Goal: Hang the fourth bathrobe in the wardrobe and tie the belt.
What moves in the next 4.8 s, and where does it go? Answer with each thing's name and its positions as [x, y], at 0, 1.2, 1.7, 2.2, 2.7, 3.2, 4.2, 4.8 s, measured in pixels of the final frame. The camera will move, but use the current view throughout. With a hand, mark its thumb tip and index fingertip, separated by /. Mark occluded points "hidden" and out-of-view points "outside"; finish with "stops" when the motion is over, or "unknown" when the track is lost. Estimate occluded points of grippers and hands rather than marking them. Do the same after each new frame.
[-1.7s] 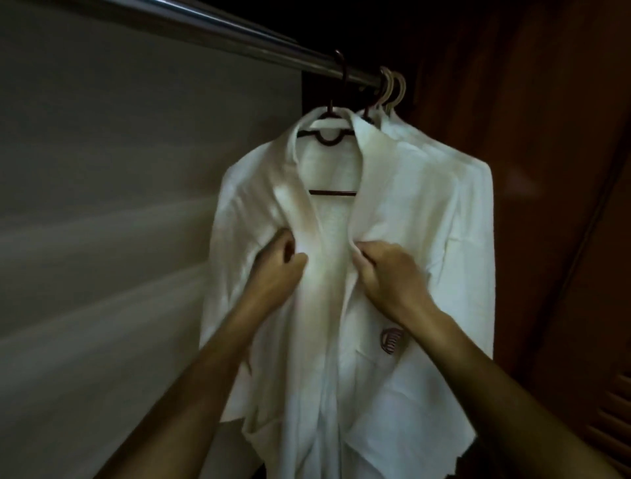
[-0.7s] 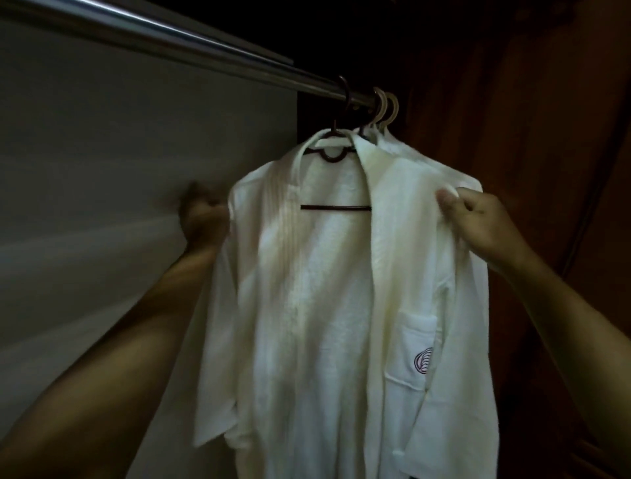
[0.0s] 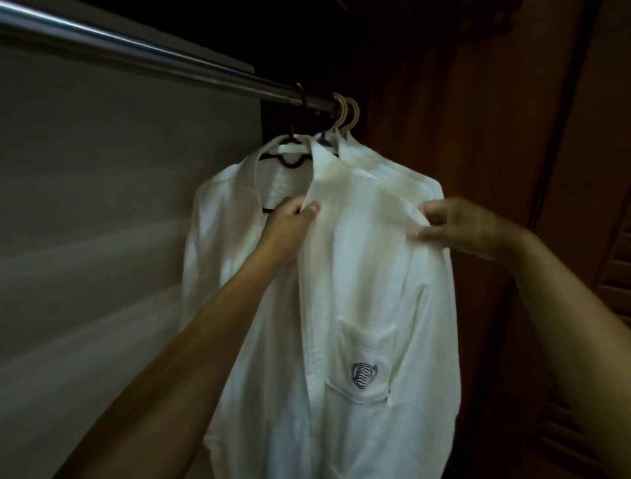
white bathrobe on a hanger: [306, 346] [316, 343] [311, 351] [310, 344] [306, 338] [304, 322] [305, 352] [293, 363]
left hand: [316, 200]/[326, 204] [319, 213]/[321, 213] [266, 236]/[226, 214] [263, 261]/[256, 246] [284, 333]/[279, 330] [317, 397]/[311, 382] [240, 461]/[234, 430] outside
right hand: [406, 232]/[411, 232] [420, 243]/[425, 221] [338, 174]/[345, 162] [344, 169]/[348, 165] [325, 297]/[340, 271] [353, 311]/[360, 301] [376, 438]/[372, 403] outside

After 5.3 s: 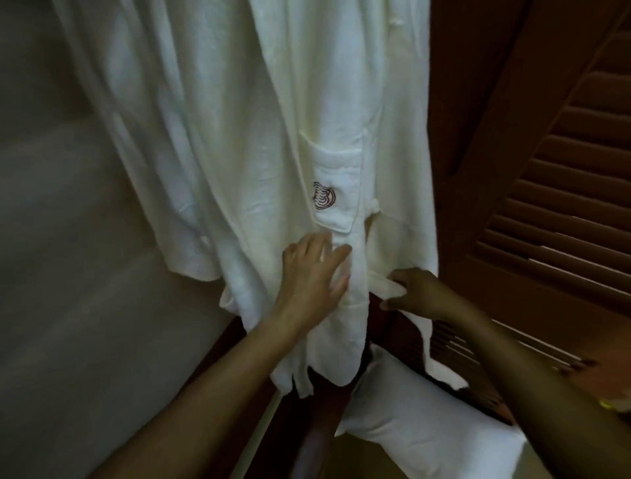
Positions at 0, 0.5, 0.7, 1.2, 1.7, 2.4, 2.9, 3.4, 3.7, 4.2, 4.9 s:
white bathrobe on a hanger: [266, 168] [254, 160] [249, 167] [250, 169] [256, 176] [262, 176] [261, 179] [250, 186] [249, 193] [239, 187] [247, 176]
white bathrobe belt: [386, 288] [374, 280] [351, 273] [343, 274] [347, 278] [173, 325] [207, 351] [206, 388] [232, 378] [253, 357] [294, 340]
left hand: [345, 273]/[342, 246] [279, 289]/[284, 294] [214, 278]/[204, 267] [223, 291]/[229, 281] [243, 312]/[247, 317] [155, 338]/[145, 348] [179, 407]/[179, 403] outside/[210, 473] [258, 409]/[262, 398] [272, 410]/[283, 405] [276, 395]/[277, 394]
right hand: [380, 305]/[384, 286] [374, 293]/[375, 282] [339, 282]/[353, 251] [322, 227]/[333, 234] [337, 234]/[340, 222] [357, 246]/[364, 244] [379, 276]/[383, 262] [399, 371]/[403, 367] [349, 369]/[351, 321] [260, 374]/[275, 379] [304, 348]/[313, 345]

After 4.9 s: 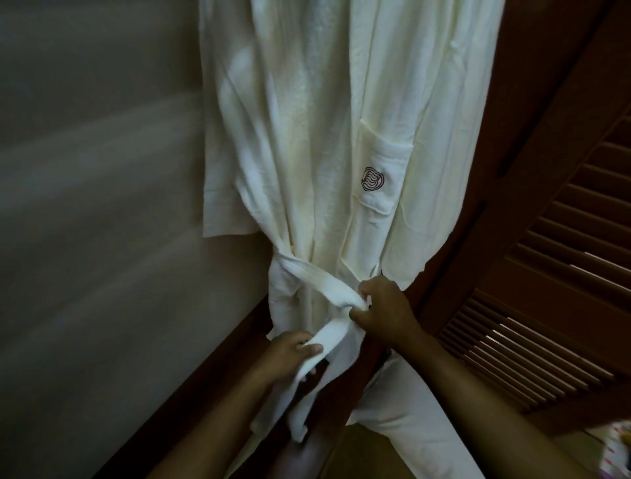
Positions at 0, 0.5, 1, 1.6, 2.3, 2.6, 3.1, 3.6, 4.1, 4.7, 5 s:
white bathrobe on a hanger: [320, 153] [319, 155] [319, 160] [316, 161] [314, 164] [312, 164] [310, 164] [312, 161] [312, 161] [312, 166] [314, 168]
white bathrobe belt: [343, 301] [328, 302] [318, 301] [304, 299] [314, 275] [309, 263] [303, 257] [298, 269] [300, 262] [313, 286] [304, 284]
left hand: [321, 347]/[322, 348] [294, 323]/[297, 316] [298, 310]/[305, 319] [293, 326]/[292, 330] [306, 296]/[309, 302] [300, 292]/[301, 290] [301, 291]/[302, 277] [300, 300]/[299, 291] [291, 290]/[292, 282] [289, 291]/[287, 280] [295, 298]/[294, 287]
right hand: [352, 309]/[362, 305] [348, 328]/[358, 322] [329, 321]/[340, 312] [324, 312]/[329, 322] [335, 300]/[332, 304] [326, 302]/[319, 294] [308, 245]/[312, 258] [303, 242]/[299, 258] [361, 238]/[381, 199] [383, 375]/[406, 362] [332, 295]/[352, 278]

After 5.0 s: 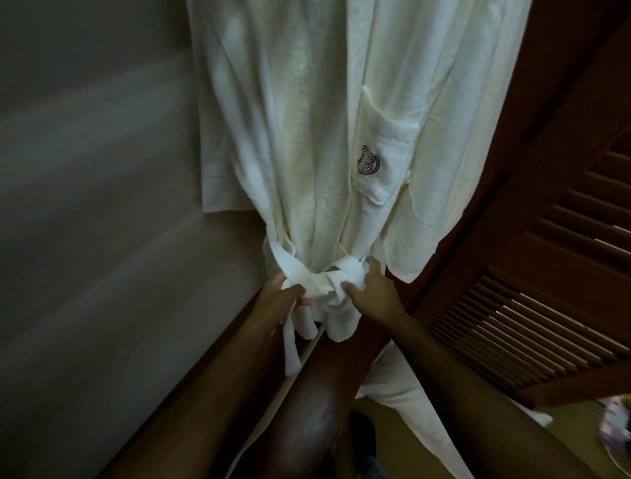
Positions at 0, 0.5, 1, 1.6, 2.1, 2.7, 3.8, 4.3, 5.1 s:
white bathrobe on a hanger: [317, 143] [312, 141] [315, 138] [304, 137] [314, 136] [327, 115] [334, 99] [326, 110] [333, 107]
white bathrobe belt: [317, 284] [311, 279] [306, 256] [297, 209] [322, 220] stops
left hand: [303, 288]/[300, 276] [291, 278]/[289, 283] [290, 275]/[297, 271] [253, 228]/[250, 230] [279, 195]/[274, 195] [267, 155]/[234, 140] outside outside outside
right hand: [342, 283]/[363, 263] [382, 295]/[384, 306] [322, 267]/[336, 268] [360, 236]/[362, 236] [342, 205]/[347, 204] [381, 164]/[404, 145] outside outside outside

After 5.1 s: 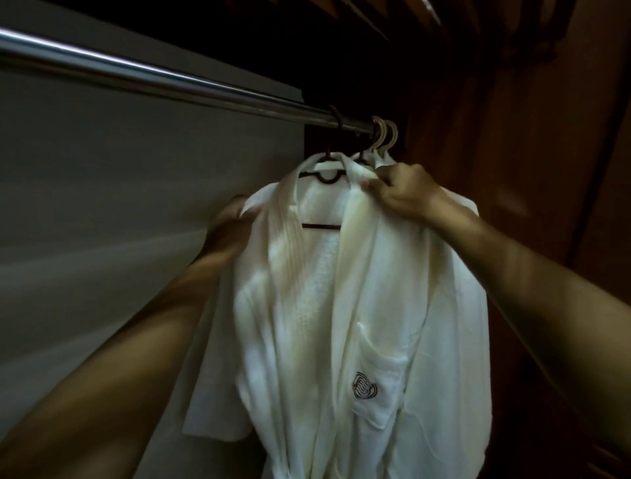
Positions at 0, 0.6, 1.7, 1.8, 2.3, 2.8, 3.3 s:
white bathrobe on a hanger: [330, 351] [340, 341] [335, 335] [333, 333] [327, 337] [330, 346] [328, 346]
white bathrobe belt: outside outside outside outside outside [328, 475] outside
left hand: [258, 204]/[252, 205] [316, 208]/[300, 209] [295, 475]/[304, 475] outside outside outside outside
right hand: [365, 179]/[380, 196] [403, 163]/[392, 189] [439, 473]/[459, 453] outside outside outside outside

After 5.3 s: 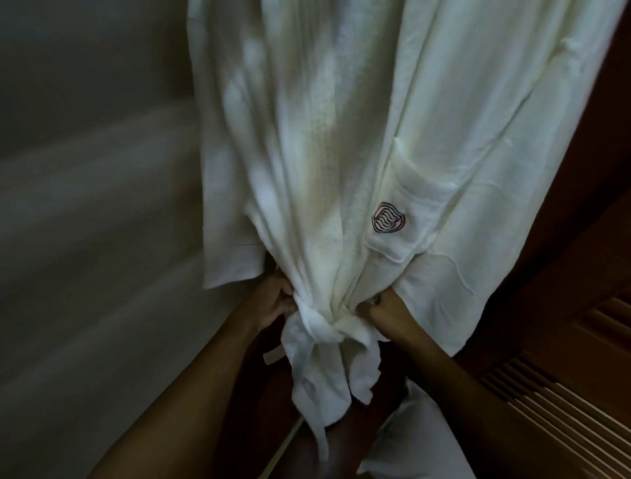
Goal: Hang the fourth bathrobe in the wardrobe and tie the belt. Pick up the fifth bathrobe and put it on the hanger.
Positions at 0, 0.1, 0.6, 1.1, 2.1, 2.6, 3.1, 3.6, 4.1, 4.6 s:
white bathrobe on a hanger: [335, 183] [335, 181] [347, 178] [351, 176] [368, 161] [349, 181] [349, 181] hidden hidden hidden
left hand: [296, 292]/[305, 279] [300, 300]/[307, 285] [280, 282]/[277, 276] [282, 274]/[273, 271] [334, 205]/[325, 190] [386, 308]/[396, 298] outside unknown
right hand: [360, 305]/[363, 290] [361, 298]/[363, 290] [385, 282]/[388, 277] [381, 288]/[388, 269] [456, 250]/[467, 244] [547, 379]/[545, 357] outside unknown

